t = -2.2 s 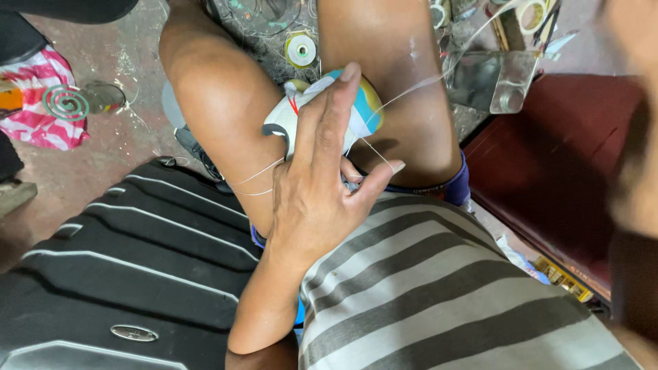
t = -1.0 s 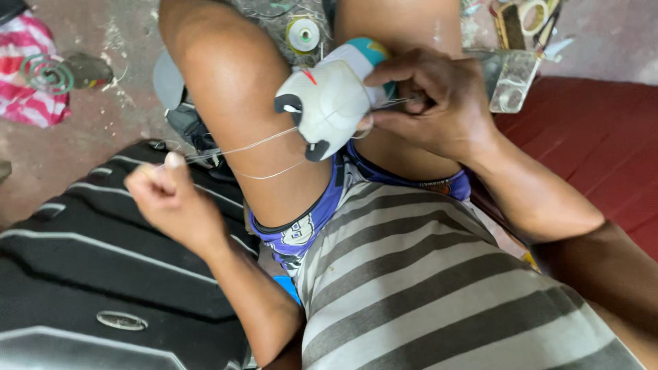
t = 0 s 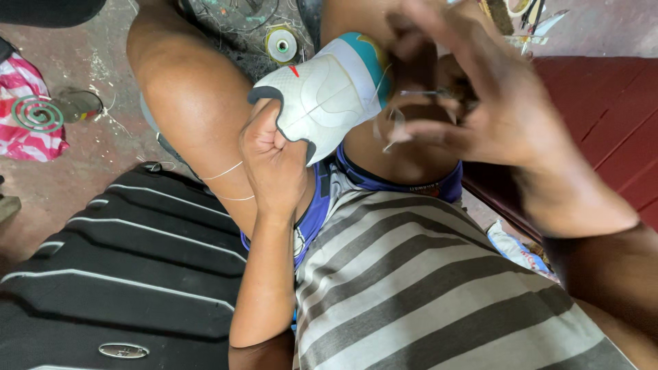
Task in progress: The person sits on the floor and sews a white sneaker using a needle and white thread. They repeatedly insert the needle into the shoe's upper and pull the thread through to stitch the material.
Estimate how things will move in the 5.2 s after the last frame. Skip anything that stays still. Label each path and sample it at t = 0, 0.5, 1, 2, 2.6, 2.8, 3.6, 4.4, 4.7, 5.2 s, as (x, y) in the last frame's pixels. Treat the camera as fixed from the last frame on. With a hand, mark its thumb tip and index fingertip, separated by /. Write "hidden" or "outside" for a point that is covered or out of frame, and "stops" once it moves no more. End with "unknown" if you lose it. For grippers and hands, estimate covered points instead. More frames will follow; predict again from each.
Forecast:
white sneaker with teal sole: (323, 97) (313, 102) (315, 97) (320, 100) (312, 101) (299, 97) (300, 101) (305, 101) (302, 100) (299, 103)
brass-handled stitching awl: (440, 94) (438, 101) (482, 56) (426, 113) (399, 110) (329, 126) (480, 34) (392, 111) (379, 109) (398, 95)
white thread: (224, 173) (221, 178) (417, 75) (223, 170) (406, 32) (378, 34) (392, 84) (409, 63) (404, 53) (211, 170)
left hand: (297, 134)/(297, 122) (294, 147)/(292, 114) (296, 143)/(291, 97) (293, 145)/(295, 113) (302, 140)/(297, 127) (305, 138)/(291, 137) (295, 130)/(289, 122) (305, 128)/(294, 129) (309, 130)/(295, 133) (316, 129)/(287, 148)
right hand: (384, 134)/(388, 15) (422, 118)/(427, 107) (423, 115)/(434, 28) (406, 103)/(408, 68) (364, 122)/(367, 122) (310, 119)/(319, 119) outside/(439, 15) (389, 107)/(365, 95) (381, 111)/(357, 95) (363, 118)/(349, 99)

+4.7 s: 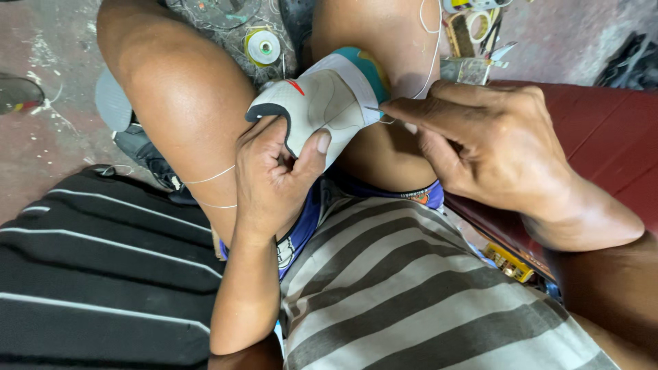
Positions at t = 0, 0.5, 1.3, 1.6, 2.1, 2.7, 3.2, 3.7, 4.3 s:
white sneaker with teal sole: (321, 105) (318, 107) (343, 108) (348, 104) (332, 111) (323, 108) (316, 110) (316, 107) (333, 105)
brass-handled stitching awl: (413, 120) (429, 107) (454, 87) (459, 89) hidden hidden (369, 114) (368, 104) (399, 104)
white thread: (432, 68) (214, 175) (282, 177) (299, 187) (215, 194) (205, 193) (208, 188) (208, 183) (220, 185)
left hand: (326, 136)/(308, 139) (334, 136)/(299, 154) (297, 170)/(272, 158) (271, 190)/(283, 186) (316, 135)/(305, 159) (343, 130)/(337, 118) (333, 125)/(325, 118) (324, 132)/(319, 128) (325, 134)/(324, 138)
right hand: (414, 122)/(391, 104) (393, 128)/(381, 107) (425, 91)/(444, 83) (427, 94)/(443, 89) (398, 120)/(419, 102) (389, 125)/(395, 117) (388, 129)/(401, 122) (383, 118)/(393, 105) (395, 108)/(423, 100)

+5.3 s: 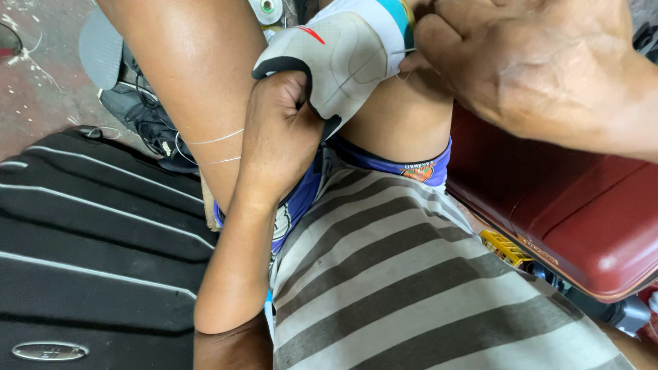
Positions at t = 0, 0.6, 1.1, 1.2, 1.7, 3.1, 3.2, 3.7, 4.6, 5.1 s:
white sneaker with teal sole: (337, 58) (333, 61) (333, 61) (333, 61) (333, 61) (323, 72) (319, 65) (333, 62) (331, 66) (301, 77)
brass-handled stitching awl: (411, 50) (445, 74) (431, 103) (469, 73) (498, 93) (408, 85) (410, 68) (427, 57) (468, 58) (364, 82)
white thread: (214, 140) (404, 75) (407, 105) (378, 82) (411, 107) (266, 143) (240, 124) (222, 116) (417, 64) (218, 128)
left hand: (311, 101)/(312, 103) (276, 123)/(266, 103) (385, 80)/(385, 71) (368, 88)/(361, 63) (415, 119)/(420, 15) (262, 140)/(244, 164) (194, 144)/(182, 188) (298, 112)/(285, 90) (312, 110)/(309, 92) (314, 116)/(301, 107)
right hand: (421, 64)/(450, 42) (461, 68)/(486, 58) (432, 139)/(426, 80) (416, 133)/(428, 53) (438, 119)/(450, 96) (368, 118)/(383, 45) (355, 103)/(372, 40) (369, 88)/(385, 33) (422, 75)/(442, 46) (334, 70)/(364, 62)

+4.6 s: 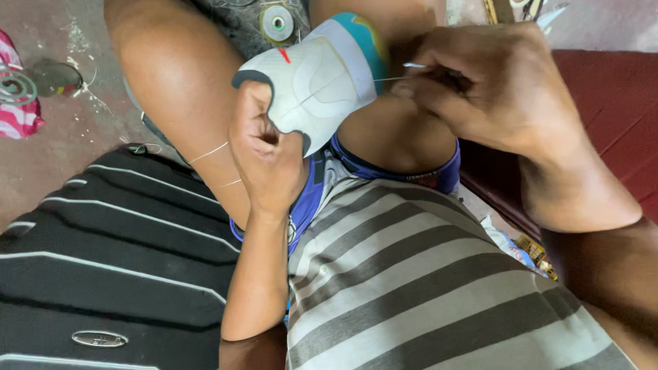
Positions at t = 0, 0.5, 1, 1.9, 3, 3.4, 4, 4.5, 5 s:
white sneaker with teal sole: (313, 84) (285, 96) (281, 105) (316, 64) (295, 62) (285, 65) (325, 69) (336, 66) (323, 75)
brass-handled stitching awl: (436, 70) (324, 107) (305, 87) (473, 103) (364, 85) (398, 78) (449, 66) (459, 65) (439, 70)
white thread: (387, 79) (201, 157) (196, 164) (420, 55) (404, 39) (208, 163) (279, 130) (315, 129) (440, 14)
left hand: (293, 129)/(286, 114) (298, 134)/(284, 127) (300, 134)/(281, 136) (326, 101)/(302, 89) (317, 106)/(292, 106) (310, 104)/(289, 109) (283, 160)/(253, 136) (279, 136)/(293, 133) (303, 115)/(308, 140)
right hand: (391, 90)/(408, 60) (295, 98)/(321, 89) (257, 66)/(286, 58) (449, 86)/(426, 69) (403, 118)/(375, 84) (329, 119)/(355, 87) (413, 72)/(427, 67) (427, 70)/(431, 71) (419, 98)/(403, 88)

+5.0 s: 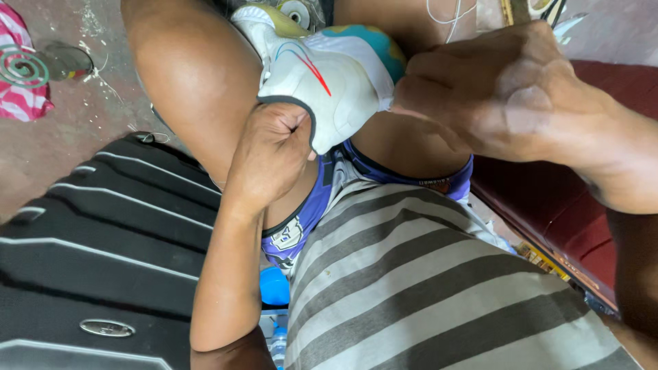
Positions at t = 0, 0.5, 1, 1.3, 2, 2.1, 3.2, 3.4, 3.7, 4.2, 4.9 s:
white sneaker with teal sole: (327, 82) (324, 84) (318, 86) (314, 87) (326, 90) (326, 90) (326, 90) (326, 90) (326, 90) (312, 98) (349, 85)
brass-handled stitching awl: (444, 85) (424, 89) (403, 94) (452, 79) (428, 133) (429, 138) hidden hidden (450, 132) (397, 115) (444, 91)
white thread: (450, 25) (448, 40) (428, 35) (410, 81) (409, 91) (386, 150) (392, 106) (389, 105) (415, 78) (208, 166) (219, 157)
left hand: (306, 119)/(309, 145) (307, 125)/(306, 141) (299, 127)/(296, 148) (290, 124)/(297, 130) (386, 133)/(384, 128) (367, 135)/(366, 120) (419, 165)/(319, 66) (417, 166)/(318, 60) (293, 158)/(271, 132) (131, 176)/(129, 213) (319, 101)/(292, 125)
right hand: (423, 112)/(406, 101) (425, 118)/(413, 104) (399, 116)/(443, 83) (448, 106)/(493, 68) (433, 138)/(464, 103) (420, 168)/(429, 112) (459, 119)/(454, 94) (465, 112)/(454, 86) (422, 135)/(415, 107) (350, 133)/(366, 81) (397, 125)/(420, 39)

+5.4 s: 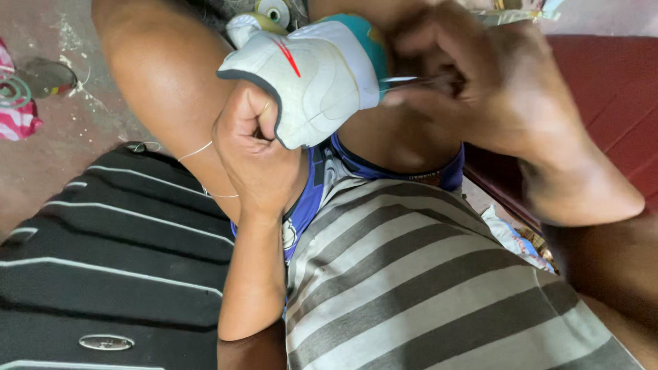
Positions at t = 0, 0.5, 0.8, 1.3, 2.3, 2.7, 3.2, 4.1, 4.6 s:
white sneaker with teal sole: (306, 80) (278, 82) (259, 80) (290, 68) (293, 67) (286, 75) (293, 77) (292, 80) (303, 76)
brass-handled stitching awl: (432, 80) (327, 98) (321, 104) (477, 15) (379, 93) (379, 86) (379, 77) hidden hidden
white thread: (195, 152) (192, 152) (177, 158) (398, 55) (382, 33) (374, 29) (240, 131) (394, 30) (396, 27)
left hand: (298, 104)/(278, 125) (292, 121)/(283, 121) (284, 130)/(264, 150) (295, 104)/(267, 130) (306, 109)/(289, 91) (311, 106)/(282, 115) (215, 145)/(222, 151) (280, 113)/(286, 121) (296, 127)/(306, 137)
right hand: (397, 106)/(416, 48) (303, 111)/(324, 97) (296, 99)/(309, 95) (445, 6)/(427, 36) (408, 104)/(369, 82) (398, 120)/(386, 92) (382, 89)/(395, 78) (406, 95)/(397, 91) (406, 100)/(391, 94)

